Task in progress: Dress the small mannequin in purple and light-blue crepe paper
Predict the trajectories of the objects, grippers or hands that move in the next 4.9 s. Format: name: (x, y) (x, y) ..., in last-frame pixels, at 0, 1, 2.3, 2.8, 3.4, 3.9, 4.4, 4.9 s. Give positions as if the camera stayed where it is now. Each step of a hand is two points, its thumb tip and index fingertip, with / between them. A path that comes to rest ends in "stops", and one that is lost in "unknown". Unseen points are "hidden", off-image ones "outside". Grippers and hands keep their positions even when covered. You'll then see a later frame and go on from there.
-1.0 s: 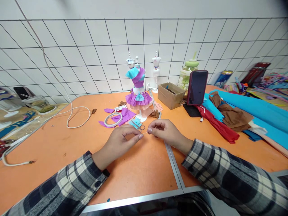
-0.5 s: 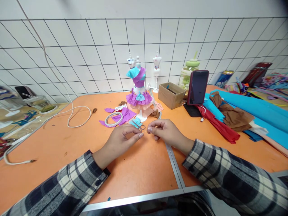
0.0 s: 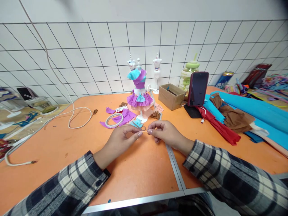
small light-blue crepe paper piece: (138, 124) (138, 124) (138, 124) (138, 124) (138, 124) (138, 124) (136, 126) (151, 144)
thin white strip of tape: hidden (150, 125) (142, 137) (144, 139) hidden hidden hidden hidden
left hand: (142, 133)/(142, 135) (140, 132)/(144, 131) (139, 139)/(139, 115) (141, 140)/(139, 115) (129, 122)/(130, 115) (128, 126)/(132, 115) (129, 127)/(133, 116) (139, 143)/(138, 139)
right hand: (147, 132)/(148, 132) (153, 122)/(155, 124) (146, 132)/(147, 121) (147, 140)/(140, 120) (181, 91)/(178, 81) (170, 108)/(169, 94) (146, 131)/(140, 115) (150, 134)/(143, 112)

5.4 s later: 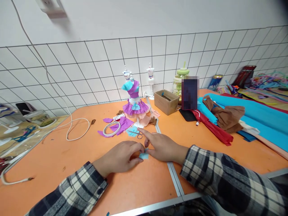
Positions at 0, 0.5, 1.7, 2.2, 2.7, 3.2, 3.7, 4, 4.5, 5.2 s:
small light-blue crepe paper piece: (144, 155) (143, 146) (143, 144) (142, 144) (143, 144) (143, 144) (142, 143) (143, 144) (144, 144) (141, 144)
left hand: (139, 159)/(142, 156) (139, 150)/(143, 152) (138, 147)/(141, 146) (139, 147)/(141, 147) (139, 146)/(141, 146) (140, 145)/(143, 144) (139, 145)/(143, 145) (138, 145)/(139, 146) (140, 144)/(142, 145) (139, 145)/(142, 145)
right hand: (148, 151)/(138, 129) (155, 144)/(141, 128) (146, 147)/(138, 134) (146, 144)/(140, 132) (146, 145)/(141, 133) (147, 143)/(141, 136) (145, 144)/(140, 136) (147, 145)/(140, 129) (148, 144)/(141, 132) (148, 144)/(142, 134)

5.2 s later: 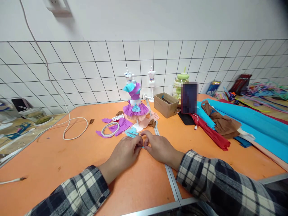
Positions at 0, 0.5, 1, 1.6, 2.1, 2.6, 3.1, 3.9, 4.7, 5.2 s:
small light-blue crepe paper piece: (141, 146) (139, 147) (138, 141) (136, 135) (137, 135) (139, 136) (138, 138) (137, 135) (142, 153) (139, 141)
left hand: (138, 146)/(140, 147) (141, 148)/(140, 146) (136, 146)/(138, 144) (137, 135)/(127, 133) (138, 136)/(128, 133) (138, 137)/(129, 134) (138, 136)/(129, 133) (136, 137)/(126, 131) (138, 153)/(141, 143) (138, 142)/(130, 132)
right hand: (147, 146)/(141, 135) (144, 146)/(140, 133) (143, 145)/(141, 133) (140, 138)/(144, 138) (138, 135)/(145, 139) (139, 135)/(144, 139) (138, 137)/(144, 141) (141, 139)/(142, 139) (143, 149)/(142, 149) (143, 146)/(142, 148)

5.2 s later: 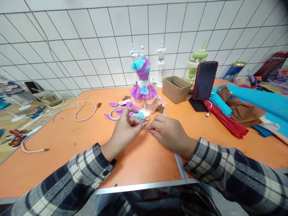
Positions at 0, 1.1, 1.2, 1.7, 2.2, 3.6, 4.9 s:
left hand: (145, 124)/(137, 114) (142, 123)/(138, 115) (144, 123)/(137, 114) (143, 126)/(138, 118) (148, 127)/(141, 117) (150, 128)/(148, 129) (147, 120)/(149, 122)
right hand: (150, 129)/(149, 131) (145, 125)/(147, 126) (145, 126)/(147, 126) (147, 127)/(148, 128) (150, 126)/(147, 128) (148, 125)/(149, 121) (147, 121)/(149, 124)

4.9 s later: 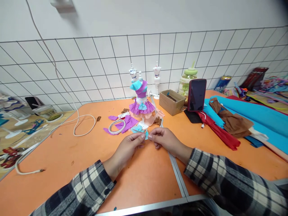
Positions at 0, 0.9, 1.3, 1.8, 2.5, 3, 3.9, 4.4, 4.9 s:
small light-blue crepe paper piece: (147, 136) (146, 137) (148, 140) (148, 137) (150, 139) (146, 132) (147, 139) (149, 146) (150, 137)
left hand: (147, 136)/(149, 137) (144, 134)/(145, 137) (148, 137)/(148, 139) (152, 143)/(150, 142) (148, 139)/(147, 141) (147, 138)/(146, 140) (153, 142)/(148, 144) (150, 145)/(151, 147) (147, 137)/(147, 137)
right hand: (147, 137)/(149, 139) (148, 138)/(148, 138) (149, 135)/(147, 134) (150, 133)/(151, 132) (149, 137)/(149, 135) (150, 135)/(148, 129) (148, 139)/(149, 137) (149, 140)/(146, 139) (151, 134)/(152, 134)

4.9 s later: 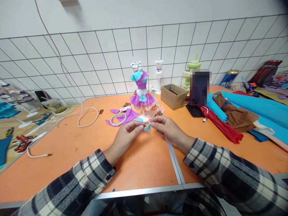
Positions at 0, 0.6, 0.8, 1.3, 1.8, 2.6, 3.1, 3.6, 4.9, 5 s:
small light-blue crepe paper piece: (148, 127) (147, 128) (148, 129) (145, 129) (141, 126) (143, 127) (146, 132) (145, 135) (146, 128) (147, 128)
left hand: (145, 126)/(145, 127) (144, 125)/(144, 128) (146, 128)/(145, 127) (145, 127)/(143, 129) (139, 123)/(141, 125) (140, 123)/(144, 125) (144, 127)/(147, 130) (147, 130)/(149, 128) (145, 128)/(147, 128) (145, 127)/(147, 128)
right hand: (149, 123)/(150, 124) (148, 127)/(149, 125) (146, 128)/(148, 127) (145, 129)/(146, 128) (145, 130)/(144, 133) (147, 133)/(146, 130) (148, 128)/(148, 129) (147, 130)/(145, 130) (147, 125)/(148, 126) (147, 126)/(147, 125)

